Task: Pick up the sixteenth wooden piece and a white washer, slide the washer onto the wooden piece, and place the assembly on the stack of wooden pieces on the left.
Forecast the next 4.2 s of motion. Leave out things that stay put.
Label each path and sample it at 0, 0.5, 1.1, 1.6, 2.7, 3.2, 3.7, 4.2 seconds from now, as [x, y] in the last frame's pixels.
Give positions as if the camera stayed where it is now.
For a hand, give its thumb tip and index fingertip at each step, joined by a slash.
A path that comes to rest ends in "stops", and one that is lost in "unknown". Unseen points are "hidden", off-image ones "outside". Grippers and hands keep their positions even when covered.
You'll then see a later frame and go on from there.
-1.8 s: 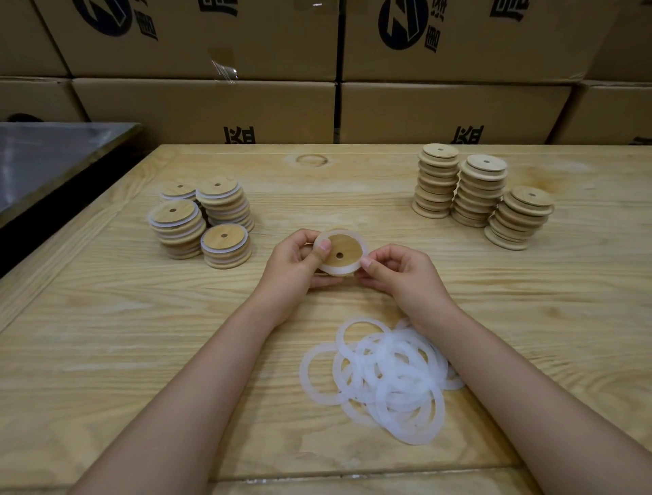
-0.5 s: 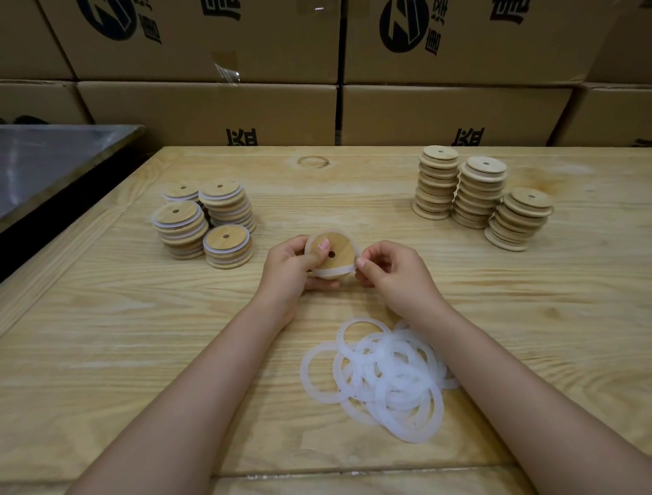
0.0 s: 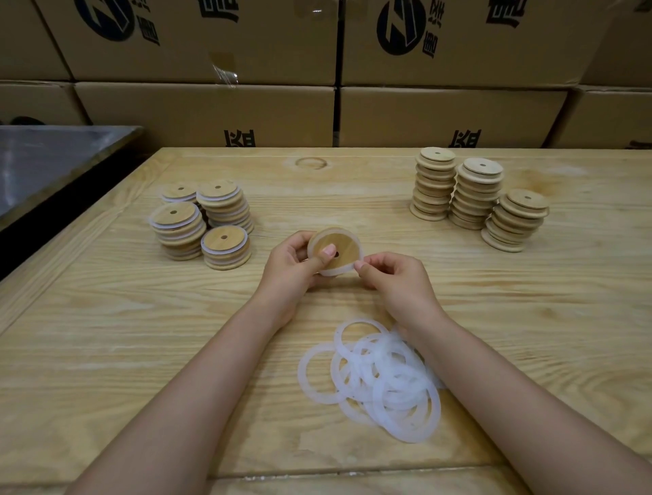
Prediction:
right hand: [352, 260]/[354, 269] [353, 261]/[352, 268] [350, 261]/[350, 268] [350, 257]/[351, 269] [351, 262]/[352, 277] [364, 254]/[359, 264] [357, 257]/[357, 268] [355, 258]/[355, 273]

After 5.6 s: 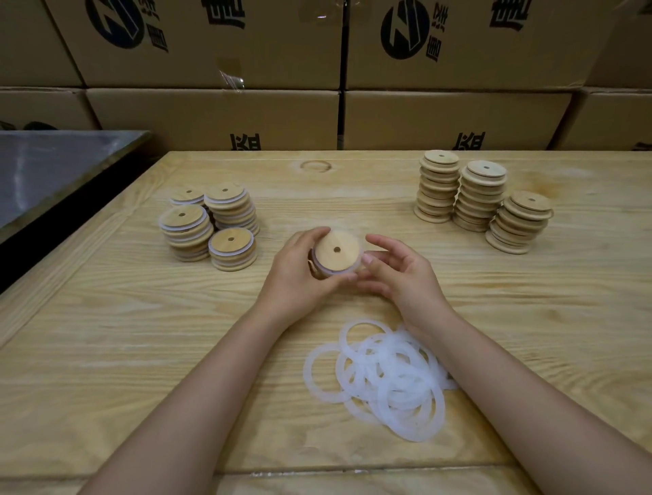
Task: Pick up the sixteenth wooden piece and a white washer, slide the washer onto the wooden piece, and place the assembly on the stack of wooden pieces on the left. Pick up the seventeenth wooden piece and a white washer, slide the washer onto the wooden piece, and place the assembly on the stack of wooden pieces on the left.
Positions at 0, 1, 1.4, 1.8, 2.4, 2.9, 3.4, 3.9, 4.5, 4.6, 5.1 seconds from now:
wooden disc with hole: [337, 252] [232, 232] stops
white ring washer: [337, 253] [232, 233] stops
wooden disc with hole: [530, 204] [530, 204] [530, 204] [529, 204] [529, 208] [505, 196] [346, 247] [346, 257] [348, 266] [350, 269] [358, 270]
white ring washer: [366, 340] [366, 340] [366, 340] [366, 340] [366, 340] [366, 340] [366, 340] [367, 340] [369, 299] [361, 284] [360, 273]
left hand: [355, 274]/[329, 227] [252, 240]/[208, 224] [286, 236]/[273, 222] [287, 245]/[282, 238] [290, 246]/[288, 248] [298, 243]/[296, 251] [339, 244]/[352, 249] [337, 260]/[348, 256] [341, 267]/[353, 254] [343, 267]/[355, 257] [354, 262]/[365, 251]
right hand: [362, 258]/[364, 238] [383, 250]/[371, 254] [517, 225]/[545, 198] [522, 231]/[540, 204] [521, 230]/[539, 216] [496, 217]/[517, 205] [356, 274]/[361, 255] [366, 333]/[367, 320] [357, 277]/[363, 275] [359, 265]/[365, 266] [364, 252]/[368, 252]

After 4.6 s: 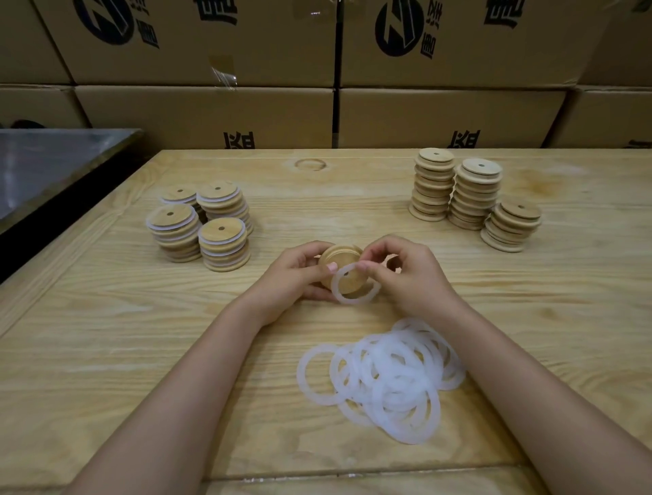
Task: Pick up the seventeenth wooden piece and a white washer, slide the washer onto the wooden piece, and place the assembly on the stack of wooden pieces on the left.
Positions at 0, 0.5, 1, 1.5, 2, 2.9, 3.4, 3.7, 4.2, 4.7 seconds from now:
wooden disc with hole: [343, 268] [351, 270] [353, 268] [352, 268] [350, 267] [342, 263] [335, 259] [335, 255] [332, 253] [338, 248]
white ring washer: [356, 284] [354, 272] [355, 269] [353, 268] [351, 267] [342, 264] [336, 258] [335, 254] [332, 251] [338, 247]
left hand: [338, 266]/[349, 256] [349, 262]/[360, 250] [344, 255]/[341, 248] [338, 255]/[334, 255] [333, 256]/[331, 255] [336, 252]/[341, 248] [324, 247]/[333, 245] [324, 243]/[332, 241] [319, 238]/[331, 237] [327, 240]/[326, 235]
right hand: [354, 265]/[359, 265] [358, 251]/[363, 251] [361, 247]/[364, 248] [365, 252]/[366, 249] [367, 254]/[368, 256] [361, 259]/[363, 264] [358, 264]/[359, 270] [352, 263]/[354, 273] [350, 264]/[352, 272] [349, 257]/[352, 272]

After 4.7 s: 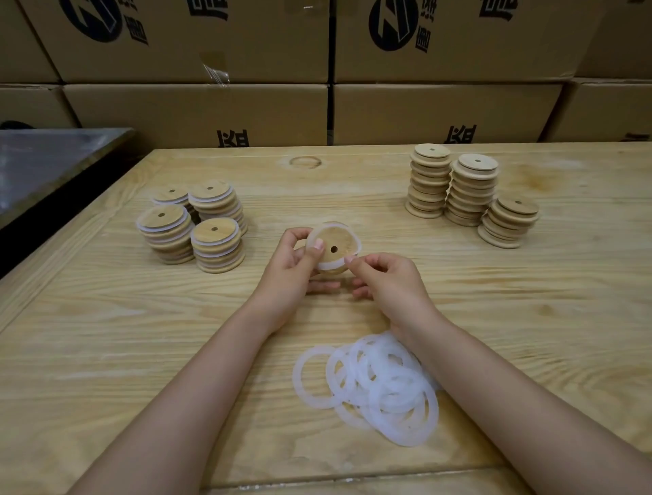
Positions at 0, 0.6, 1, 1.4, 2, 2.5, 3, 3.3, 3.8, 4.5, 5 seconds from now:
wooden disc with hole: [333, 248] [333, 253] [330, 247] [332, 244] [328, 247] [330, 245] [333, 245] [331, 245] [331, 242] [335, 239] [350, 250]
white ring washer: [333, 246] [333, 252] [330, 246] [332, 243] [329, 247] [331, 245] [333, 246] [331, 246] [330, 243] [335, 240] [350, 251]
right hand: [345, 256]/[348, 272] [356, 254]/[354, 266] [351, 256]/[351, 268] [345, 256]/[348, 266] [344, 258]/[348, 273] [339, 259]/[342, 271] [348, 257]/[347, 269] [343, 261]/[343, 268] [344, 259]/[344, 266] [343, 260]/[347, 267] [353, 254]/[355, 243]

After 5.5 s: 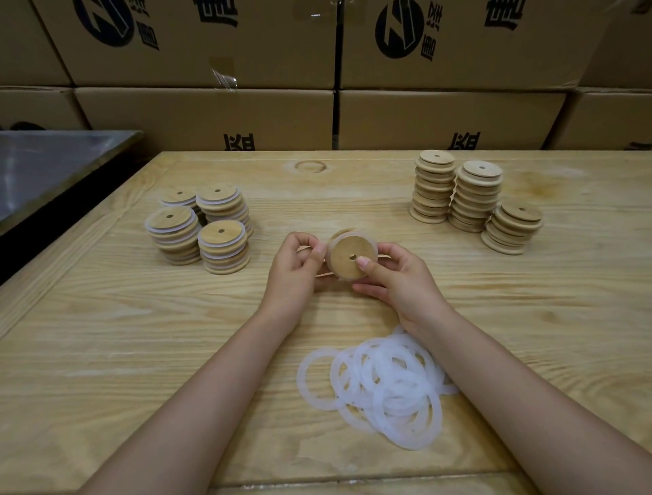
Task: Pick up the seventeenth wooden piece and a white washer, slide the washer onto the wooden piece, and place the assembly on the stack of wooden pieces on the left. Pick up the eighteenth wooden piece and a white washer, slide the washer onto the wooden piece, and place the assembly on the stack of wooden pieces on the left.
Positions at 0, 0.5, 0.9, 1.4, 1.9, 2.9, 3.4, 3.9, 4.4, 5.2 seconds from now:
wooden disc with hole: [351, 255] [234, 226] [217, 226] stops
white ring washer: [351, 256] [234, 227] [217, 227] stops
wooden disc with hole: [521, 212] [521, 212] [521, 212] [521, 212] [521, 212] [439, 195] [327, 251] [327, 252] [337, 257] [349, 269]
white ring washer: [325, 379] [325, 379] [325, 379] [325, 379] [325, 379] [325, 379] [325, 379] [330, 386] [345, 271] [350, 269]
left hand: [325, 246]/[321, 245] [211, 216]/[209, 215] [199, 212]/[193, 211] [222, 226]/[194, 214] [298, 258]/[302, 250] [320, 240]/[329, 243] [322, 245]/[330, 251] [322, 247]/[327, 253] [333, 262]/[343, 246] [338, 251]/[347, 246]
right hand: [356, 259]/[358, 250] [364, 256]/[356, 258] [366, 259]/[356, 261] [365, 261]/[355, 264] [504, 231]/[539, 198] [429, 224]/[444, 200] [343, 273]/[353, 271] [316, 359]/[315, 354] [357, 256]/[360, 256] [364, 251]/[364, 251]

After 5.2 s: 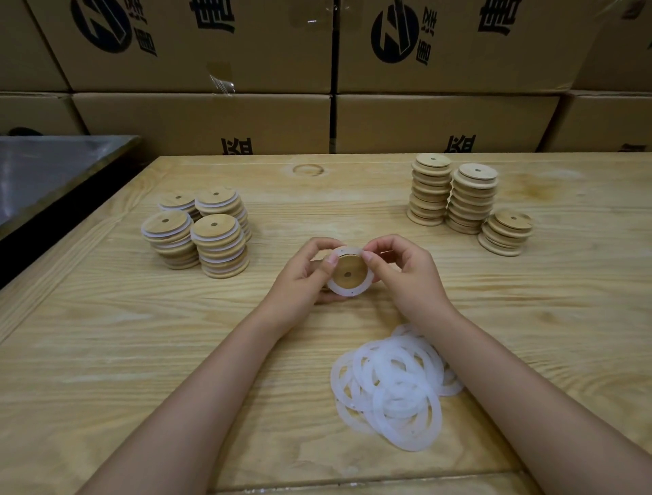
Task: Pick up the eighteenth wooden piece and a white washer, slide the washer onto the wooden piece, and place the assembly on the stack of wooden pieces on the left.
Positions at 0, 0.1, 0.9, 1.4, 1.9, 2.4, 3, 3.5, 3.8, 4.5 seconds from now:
wooden disc with hole: [347, 272] [346, 270] [347, 261] [346, 261] [347, 266] [350, 264] [347, 266] [338, 271] [334, 264] [330, 257]
white ring washer: [348, 272] [347, 272] [346, 262] [345, 263] [347, 267] [350, 262] [347, 263] [338, 270] [334, 262] [330, 255]
left hand: [336, 254]/[345, 249] [333, 253]/[331, 252] [327, 257]/[322, 260] [322, 256]/[322, 258] [321, 260]/[322, 261] [330, 263]/[327, 264] [323, 271]/[321, 266] [327, 259]/[334, 256] [323, 253]/[331, 252] [316, 247]/[326, 246]
right hand: [362, 254]/[362, 253] [361, 254]/[362, 254] [365, 254]/[366, 254] [368, 255]/[369, 253] [369, 261]/[365, 265] [372, 259]/[369, 263] [368, 261]/[366, 266] [357, 264]/[358, 270] [357, 264]/[358, 270] [352, 267]/[352, 277]

